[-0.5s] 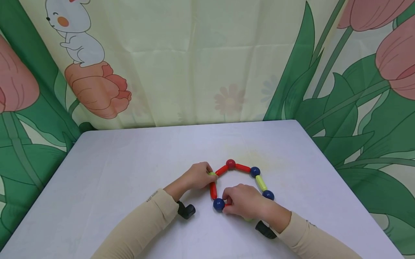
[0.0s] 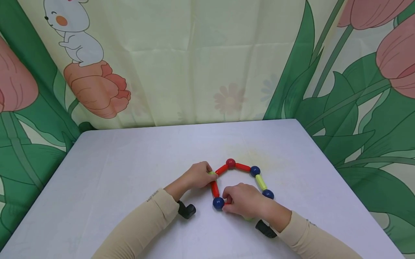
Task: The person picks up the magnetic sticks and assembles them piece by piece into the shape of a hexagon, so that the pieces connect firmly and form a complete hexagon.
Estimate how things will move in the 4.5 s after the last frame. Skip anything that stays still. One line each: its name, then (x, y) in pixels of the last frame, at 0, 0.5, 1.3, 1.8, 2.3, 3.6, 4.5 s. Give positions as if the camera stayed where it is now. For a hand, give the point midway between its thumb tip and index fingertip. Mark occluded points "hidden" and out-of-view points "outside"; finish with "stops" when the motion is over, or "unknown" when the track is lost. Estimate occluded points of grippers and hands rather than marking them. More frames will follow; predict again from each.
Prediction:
magnetic stick-and-ball hexagon assembly: (239, 187) (234, 186) (221, 185) (217, 185) stops
left hand: (216, 178) (214, 178) (199, 182) (194, 186) (193, 187) (196, 186) (198, 187)
right hand: (225, 207) (238, 194) (249, 184) (244, 180) (242, 182) (240, 181) (235, 181)

